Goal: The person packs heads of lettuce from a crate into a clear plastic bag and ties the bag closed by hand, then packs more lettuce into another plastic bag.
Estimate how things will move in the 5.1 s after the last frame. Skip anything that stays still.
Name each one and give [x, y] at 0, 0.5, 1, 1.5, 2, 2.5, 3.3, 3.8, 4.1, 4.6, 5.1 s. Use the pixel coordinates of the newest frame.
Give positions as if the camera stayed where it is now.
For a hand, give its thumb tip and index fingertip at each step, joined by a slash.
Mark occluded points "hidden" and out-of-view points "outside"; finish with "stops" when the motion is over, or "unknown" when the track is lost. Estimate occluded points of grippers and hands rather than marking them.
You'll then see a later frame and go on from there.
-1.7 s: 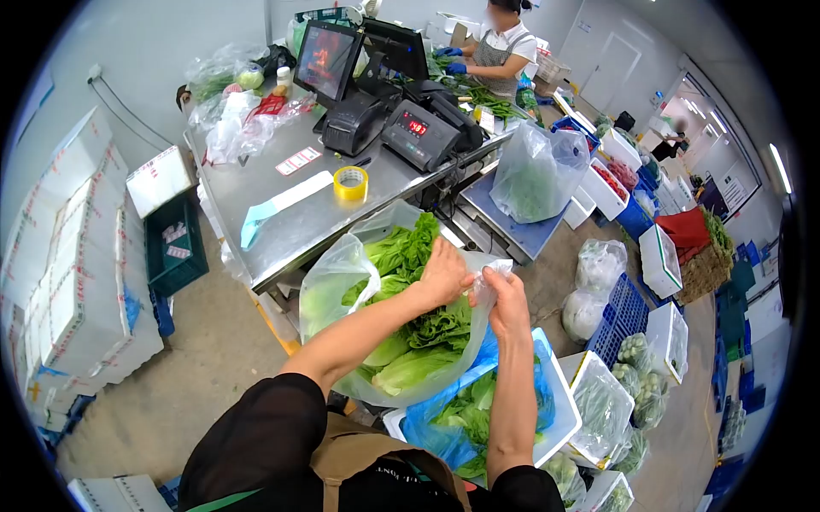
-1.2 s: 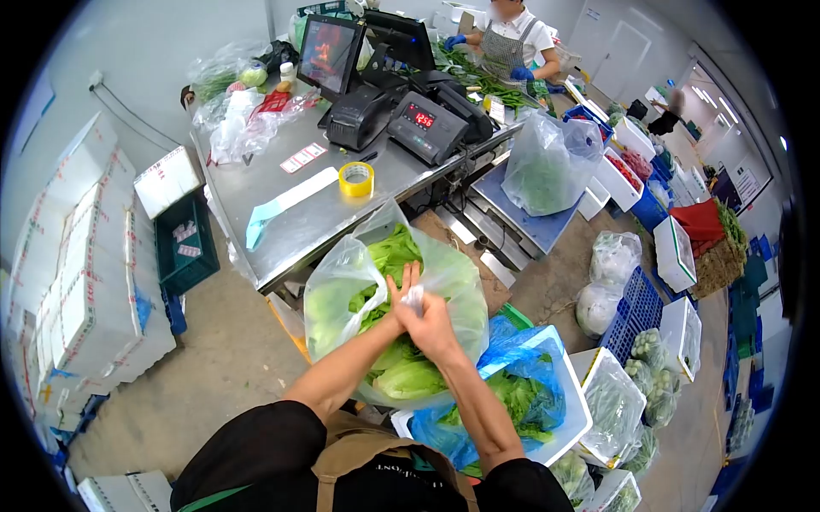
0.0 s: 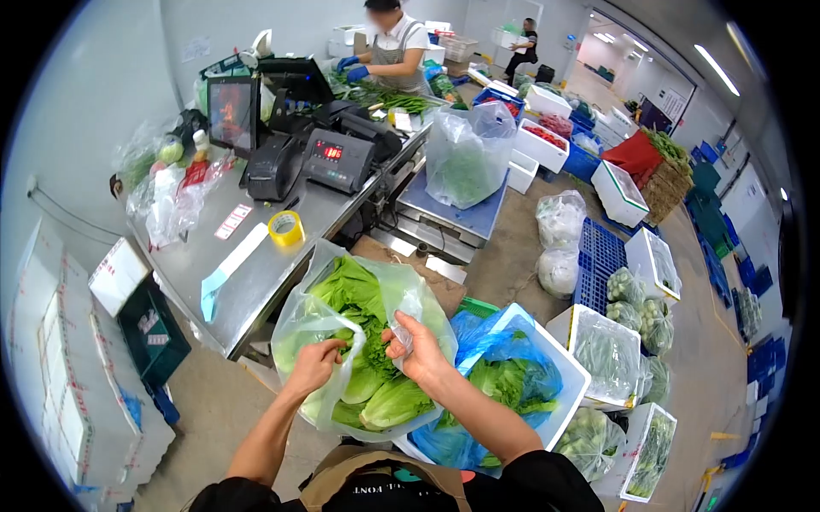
large clear bag full of lettuce: [361, 343] [368, 352] [354, 364] [356, 359] [359, 358] [365, 356] [359, 356] [356, 354] [361, 358] [360, 358] [379, 349]
left hand: [333, 354]/[342, 350] [354, 337]/[364, 321] [353, 350]/[363, 332] [359, 350]/[358, 361] [331, 345]/[333, 350] [334, 348]/[326, 354] [342, 338]/[352, 334] [335, 339]/[338, 331] [331, 328]/[332, 324] [332, 316]/[332, 311] [352, 300]/[349, 297]
right hand: [400, 314]/[394, 322] [376, 303]/[367, 326] [349, 365]/[339, 319] [345, 331]/[336, 343] [367, 350]/[373, 360] [394, 336]/[405, 344] [348, 349]/[340, 311] [342, 338]/[341, 329] [345, 344]/[350, 350] [345, 374]/[354, 370] [343, 368]/[348, 356]

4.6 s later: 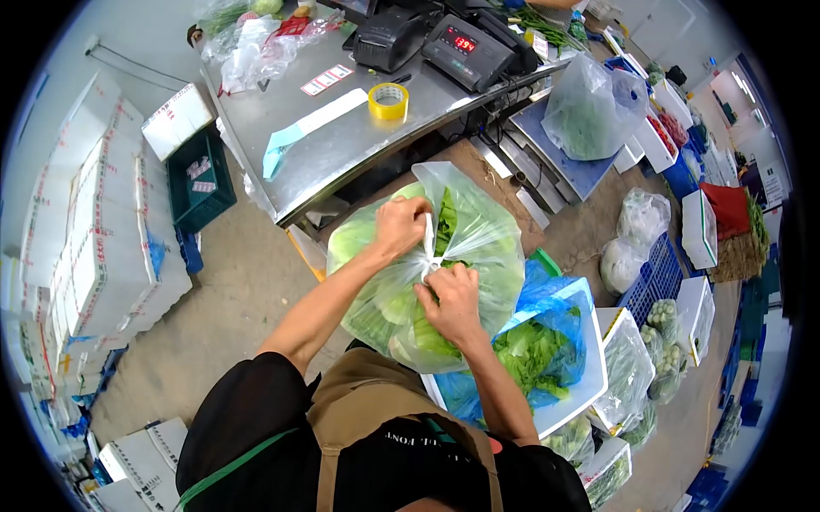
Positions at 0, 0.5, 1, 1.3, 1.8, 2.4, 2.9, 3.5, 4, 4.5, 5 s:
large clear bag full of lettuce: [427, 269] [452, 267] [440, 271] [441, 267] stops
white foam crate with blue liner and lettuce: [528, 358] [528, 358] [527, 375] [520, 374] [526, 379] [537, 382] [533, 412] [453, 465] [394, 505] [371, 492] [370, 499]
left hand: [423, 216]/[426, 211] [451, 206]/[448, 202] [413, 214]/[406, 211] [413, 204]/[404, 202] [415, 188]/[409, 186] [472, 253]/[470, 235] [511, 377]/[505, 368] [451, 422]/[461, 406] [377, 471]/[394, 459] [347, 456]/[367, 441] [332, 440]/[345, 426]
right hand: [418, 290]/[430, 290] [417, 281]/[428, 269] [450, 361]/[485, 354] [421, 387]/[444, 367] [429, 415]/[441, 395] [436, 427]/[445, 413] [445, 429]/[449, 426] [357, 437]/[367, 439] [297, 446]/[302, 452] [303, 443]/[309, 447] [325, 449]/[335, 450]

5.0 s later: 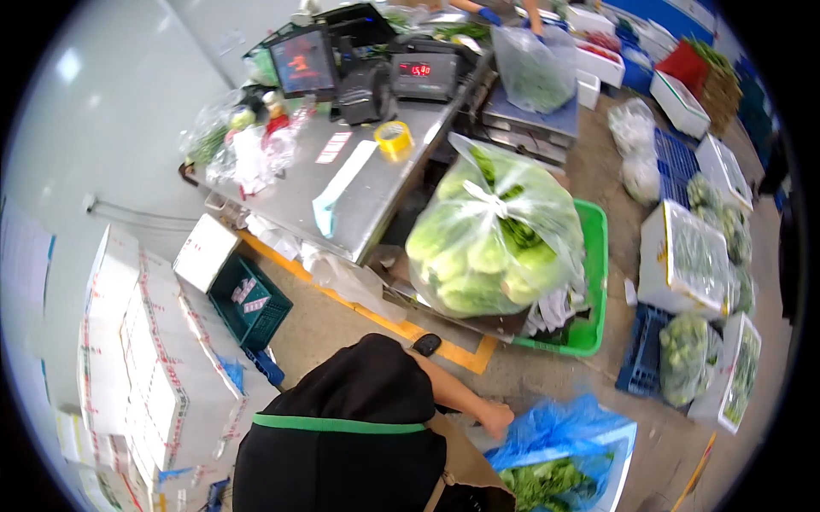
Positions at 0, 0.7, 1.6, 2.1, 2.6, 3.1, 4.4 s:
white foam crate with blue liner and lettuce: [561, 471] [474, 300] stops
small white label sticker: hidden hidden hidden hidden hidden [393, 125] [508, 155]
left hand: [492, 441]/[498, 424] [325, 188]/[320, 180] [326, 185]/[331, 187] [325, 179]/[331, 176] [325, 171]/[330, 166] [307, 189]/[310, 182] [513, 231]/[491, 189]
right hand: [488, 461]/[498, 456] [415, 305]/[419, 288] [323, 179]/[324, 176] [325, 164]/[328, 164] [325, 158]/[328, 158] [393, 104]/[395, 107] [500, 113]/[502, 112]

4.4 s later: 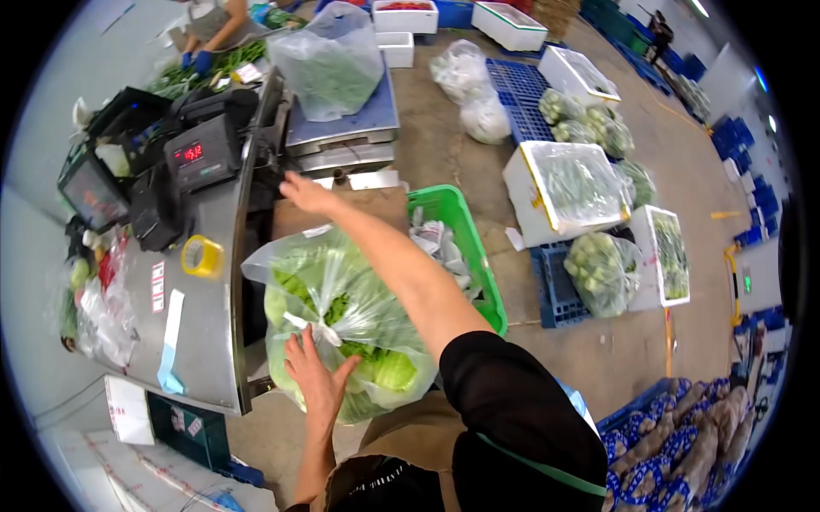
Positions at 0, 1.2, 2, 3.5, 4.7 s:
large clear bag full of lettuce: [346, 326] [367, 305] [355, 307] [349, 305] [350, 318]
left hand: [354, 359]/[308, 329] [383, 322]/[354, 307] [364, 312]/[337, 312] [327, 302]/[302, 325] [308, 310]/[297, 338]
right hand: [286, 188]/[290, 176] [585, 307]/[583, 312] [652, 109]/[655, 100] [620, 76]/[623, 68] [562, 91]/[557, 86]

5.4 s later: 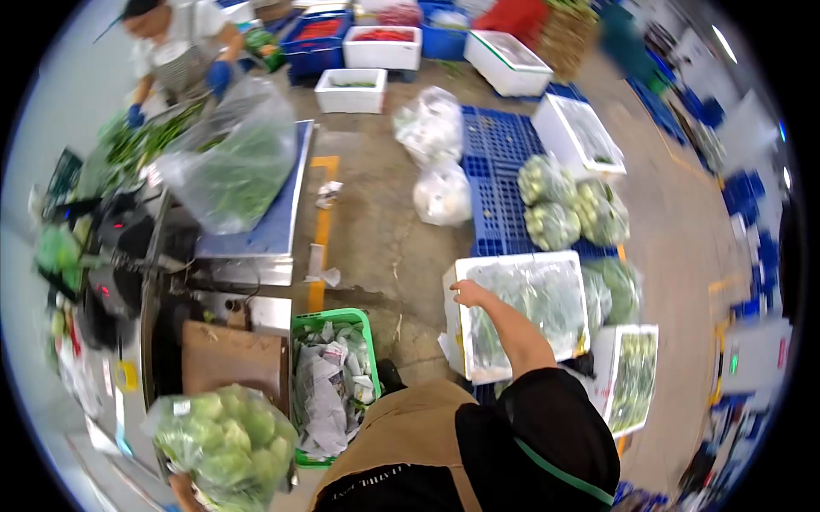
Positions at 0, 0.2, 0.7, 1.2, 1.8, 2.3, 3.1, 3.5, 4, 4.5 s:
large clear bag full of lettuce: [224, 445] [223, 439] [231, 447] [307, 400] [379, 260] [438, 126] [501, 90] [572, 90] [615, 118] [616, 122]
small white label sticker: [181, 408] [181, 409] [189, 412] [272, 373] [394, 237] [467, 104] [535, 86] [601, 102] [630, 130] [641, 139]
left hand: [181, 464]/[182, 466] [184, 466]/[177, 465] [196, 476]/[196, 477] [311, 459]/[301, 460] [390, 319]/[385, 302] [408, 127]/[409, 121] [501, 68]/[502, 68] [577, 71]/[576, 74] [608, 101]/[609, 102] [532, 126]/[531, 130]
right hand: [457, 300]/[451, 289] [474, 317]/[467, 310] [463, 332]/[460, 327] [331, 354]/[345, 357] [422, 269]/[407, 280] [466, 178]/[449, 180] [505, 152]/[491, 149] [563, 147]/[553, 141] [602, 135]/[594, 138] [527, 205]/[523, 205]

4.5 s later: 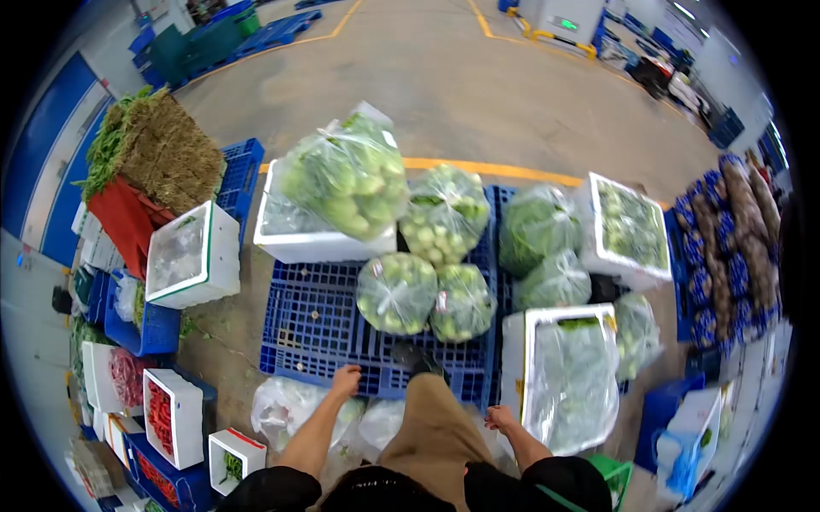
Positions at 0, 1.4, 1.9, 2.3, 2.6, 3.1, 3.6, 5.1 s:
left hand: [359, 372]/[361, 367] [589, 467]/[586, 463] [661, 411]/[658, 412] [713, 430]/[710, 428] [726, 450]/[725, 445] [726, 458]/[731, 449] unknown
right hand: [486, 409]/[484, 412] outside outside outside outside unknown

